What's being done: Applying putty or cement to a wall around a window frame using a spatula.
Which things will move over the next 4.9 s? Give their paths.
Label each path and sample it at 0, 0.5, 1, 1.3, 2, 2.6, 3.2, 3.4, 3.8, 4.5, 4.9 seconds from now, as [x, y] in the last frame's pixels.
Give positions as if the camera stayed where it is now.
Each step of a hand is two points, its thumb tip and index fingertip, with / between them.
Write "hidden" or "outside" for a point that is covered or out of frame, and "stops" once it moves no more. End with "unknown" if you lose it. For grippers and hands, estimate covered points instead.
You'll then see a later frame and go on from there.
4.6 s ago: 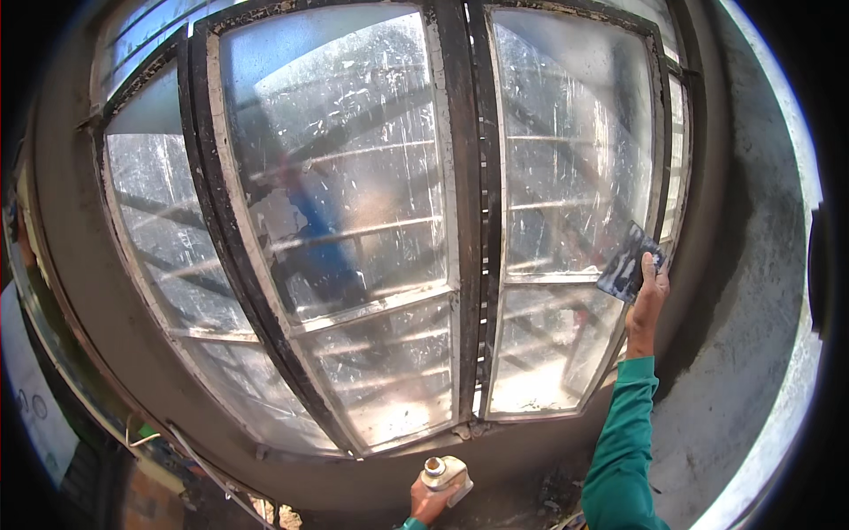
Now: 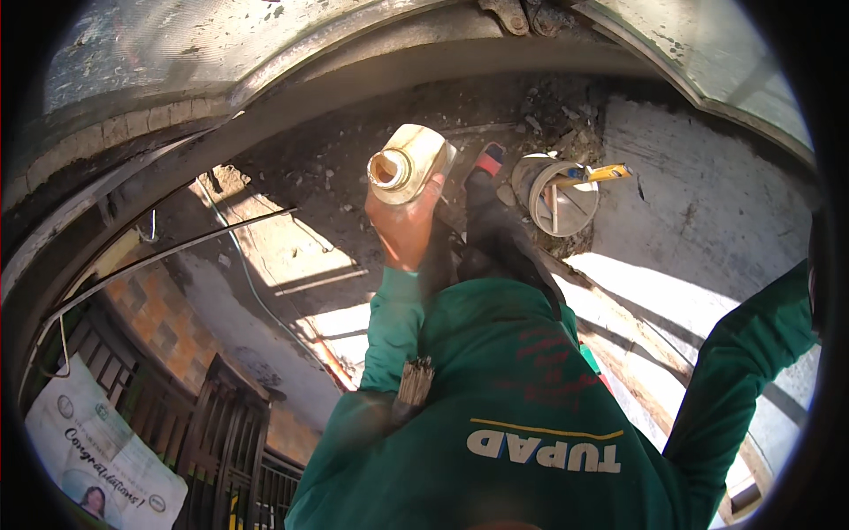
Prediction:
cream plastic bottle: [410, 162] [410, 152] [403, 153] [398, 153] [401, 154] [404, 138] [390, 138] [378, 146] [379, 154] [466, 129] [575, 132]
flat metal putty spatula: hidden hidden hidden [594, 40] [572, 67] [561, 67] [545, 49] [540, 66] [567, 66] [650, 163] [720, 135]
worn paintbrush: [413, 388] [412, 386] [370, 405] [354, 418] [347, 412] [331, 408] [336, 407] [335, 412] [326, 405] [339, 389] [467, 381]
left hand: [438, 178]/[411, 153] [438, 168]/[411, 143] [429, 173]/[399, 138] [425, 178]/[396, 141] [427, 179]/[400, 142] [429, 168]/[401, 129] [425, 168]/[394, 129] [409, 172]/[378, 137] [407, 176]/[377, 139] [485, 159]/[468, 114] [579, 160]/[569, 122]

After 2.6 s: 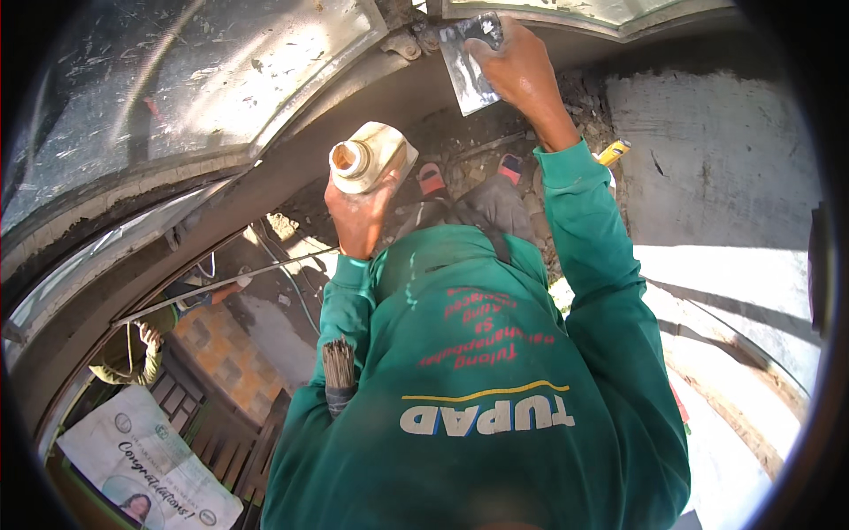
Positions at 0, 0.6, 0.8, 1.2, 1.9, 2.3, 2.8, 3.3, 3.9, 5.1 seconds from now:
cream plastic bottle: [371, 156] [361, 158] [355, 166] [359, 173] [413, 137] [515, 113] [555, 109] [589, 105] [585, 106] [572, 107]
flat metal putty spatula: [474, 64] [456, 55] [457, 70] [481, 60] [585, 111] [685, 67] [676, 41] [679, 45] [672, 39] [664, 37]
worn paintbrush: [338, 372] [345, 375] [346, 382] [341, 378] [341, 352] [420, 323] [547, 329] [564, 288] [579, 280] [578, 268]
left hand: [394, 174]/[369, 151] [391, 174]/[363, 152] [380, 180]/[355, 160] [382, 184]/[356, 162] [436, 157]/[413, 126] [526, 135]/[507, 106] [572, 133]/[551, 104] [599, 129]/[582, 101] [596, 128]/[580, 103] [583, 129]/[565, 106]
right hand: [470, 36]/[492, 24] [445, 39]/[464, 34] [448, 54]/[470, 44] [465, 42]/[493, 32] [603, 108]/[589, 82] [697, 63]/[697, 67] [686, 39]/[688, 45] [690, 44]/[687, 47] [687, 42]/[682, 44] [680, 42]/[675, 45]

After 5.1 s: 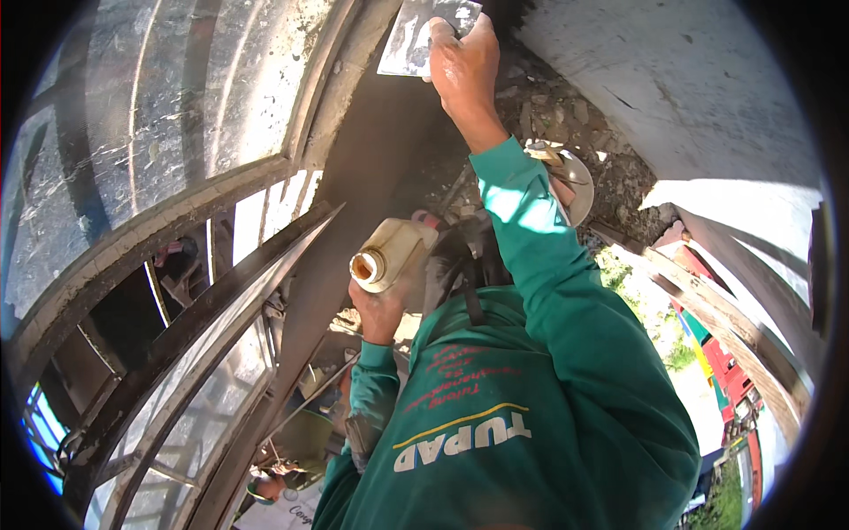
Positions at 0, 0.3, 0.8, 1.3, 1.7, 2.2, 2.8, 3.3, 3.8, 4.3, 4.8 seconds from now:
cream plastic bottle: [390, 253] [386, 252] [386, 246] [390, 245] [396, 242] [407, 248] [417, 263] [415, 251] [415, 244] [421, 238] [427, 239]
flat metal putty spatula: [424, 37] [428, 37] [429, 44] [426, 44] [411, 43] [394, 41] [442, 41] [422, 39] [420, 37] [415, 33] [424, 57]
worn paintbrush: [359, 440] [356, 437] [354, 432] [355, 431] [360, 431] [370, 437] [367, 439] [363, 434] [362, 430] [368, 422] [370, 427]
left hand: [406, 271]/[388, 251] [402, 267]/[384, 247] [403, 263]/[387, 244] [407, 260]/[390, 241] [413, 261]/[395, 241] [423, 267]/[405, 248] [423, 282]/[415, 265] [420, 271]/[415, 256] [422, 263]/[416, 249] [429, 257]/[420, 239] [443, 261]/[419, 232]
right hand: [442, 20]/[455, 17] [444, 20]/[457, 19] [446, 27]/[459, 20] [446, 28]/[460, 21] [440, 25]/[447, 13] [427, 22]/[438, 14] [458, 26]/[468, 15] [443, 17]/[457, 6] [440, 16]/[452, 8] [445, 9]/outside [446, 32]/[454, 15]

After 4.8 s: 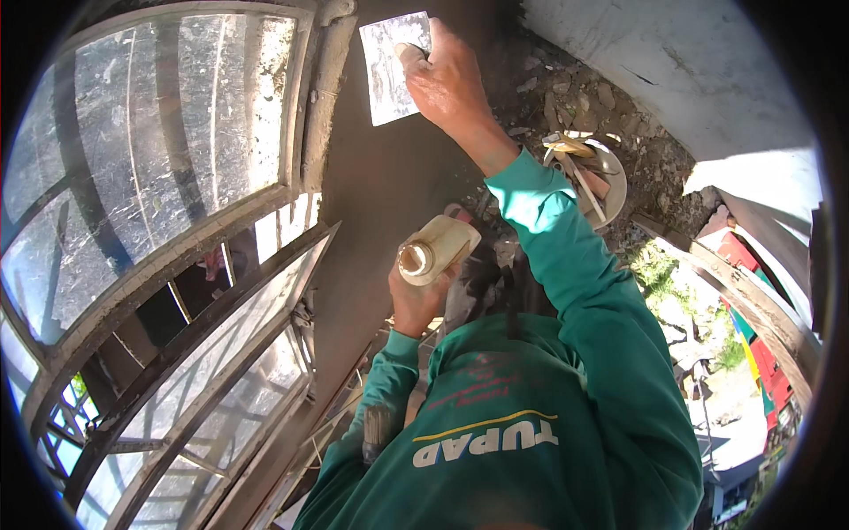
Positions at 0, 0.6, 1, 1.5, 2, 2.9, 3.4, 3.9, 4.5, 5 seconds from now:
cream plastic bottle: [436, 248] [433, 244] [428, 237] [415, 244] [414, 242] [424, 238] [426, 238] [421, 233] stops
flat metal putty spatula: [397, 68] [394, 31] [385, 20] [412, 2] [427, 7] [416, 29] [396, 36] [359, 18] [387, 14] [392, 9]
worn paintbrush: [377, 431] [383, 423] [391, 418] [386, 418] [385, 419] [389, 419] stops
left hand: [453, 269]/[428, 241] [449, 262]/[427, 238] [449, 255]/[425, 229] [435, 260]/[409, 236] [434, 258]/[407, 235] [441, 253]/[420, 232] [444, 255]/[413, 226] [442, 251]/[412, 224] stops
right hand: [411, 38]/[418, 18] outside outside outside outside [421, 5]/outside [394, 9]/[401, 2] [388, 26]/[358, 9] [418, 25]/[367, 12] [409, 23]/[375, 7]

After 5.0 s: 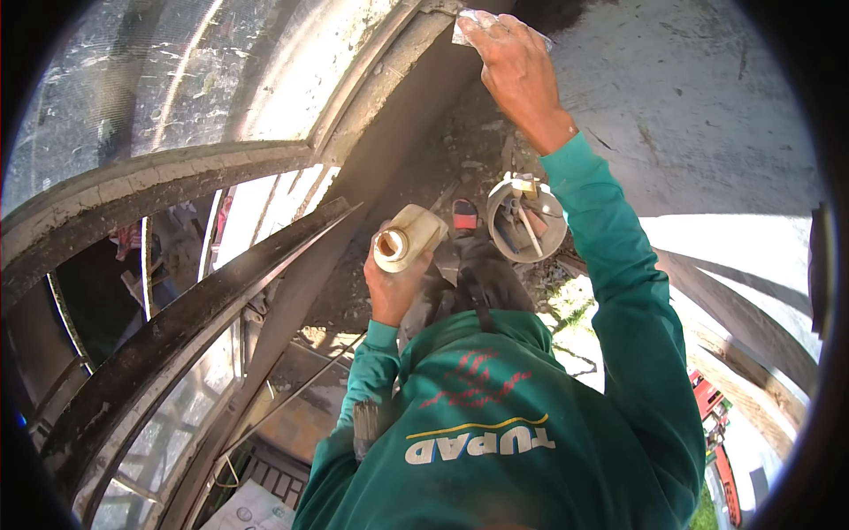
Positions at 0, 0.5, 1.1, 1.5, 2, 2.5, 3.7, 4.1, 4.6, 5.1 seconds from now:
cream plastic bottle: [409, 236] [412, 237] [410, 238] [410, 234] [409, 241] [394, 248] [405, 233] [408, 227] [409, 219] [418, 219]
flat metal putty spatula: [483, 29] [474, 25] [480, 5] [480, 1] [468, 4] [497, 38] [453, 30] [444, 25] [444, 34] [445, 48]
worn paintbrush: [366, 428] [368, 428] [374, 429] [373, 427] [375, 430] [329, 424] [332, 439] [319, 428] [307, 421] [315, 420]
left hand: [427, 255]/[399, 226] [429, 253]/[405, 229] [427, 256]/[401, 228] [427, 250]/[404, 227] [428, 258]/[402, 232] [409, 268]/[386, 234] [426, 256]/[399, 220] [423, 253]/[396, 214] [425, 245]/[399, 206] [436, 242]/[413, 205]
right hand: [490, 47]/[470, 21] [490, 38]/[470, 14] outside outside [483, 5]/[477, 2] [505, 27]/[516, 19] [451, 38]/[478, 26] [451, 25]/[476, 20] [455, 25]/[465, 28] [459, 30]/[472, 32]

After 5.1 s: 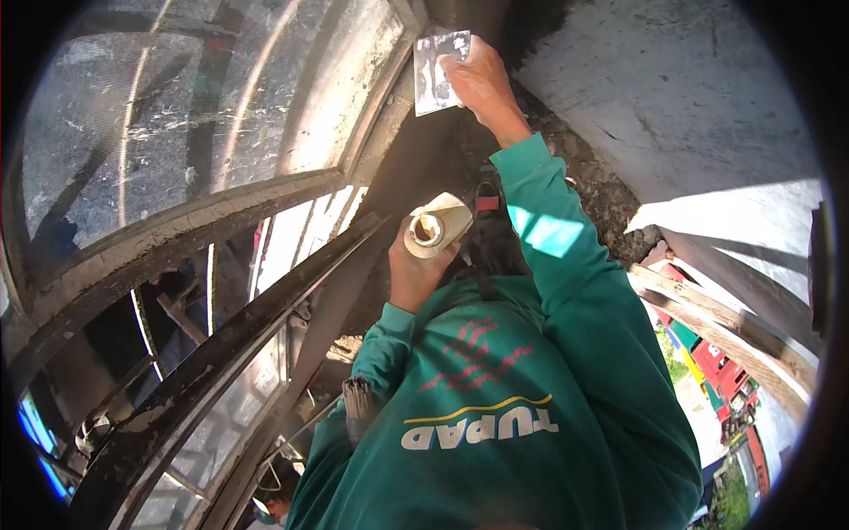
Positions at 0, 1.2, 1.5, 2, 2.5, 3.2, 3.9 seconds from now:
cream plastic bottle: [436, 225] [438, 210] [436, 177] [451, 217] [453, 176] [567, 151] [587, 163]
flat metal putty spatula: [442, 72] [484, 71] [550, 136] [527, 212] [533, 215] [590, 236] [594, 250]
worn paintbrush: [358, 407] [374, 405] [383, 401] [397, 382] [426, 346] [456, 349] [470, 328]
left hand: [454, 243]/[431, 213] [459, 224]/[440, 204] [461, 202]/[439, 180] [468, 230]/[443, 207] [473, 192]/[452, 171] [486, 83]/[431, 56] [498, 80]/[445, 44]
right hand: [451, 54]/[463, 53] [490, 64]/[490, 59] [555, 133]/[551, 120] [534, 216]/[534, 206] [513, 201]/[509, 166] [561, 185]/[564, 158] [576, 199]/[581, 183]

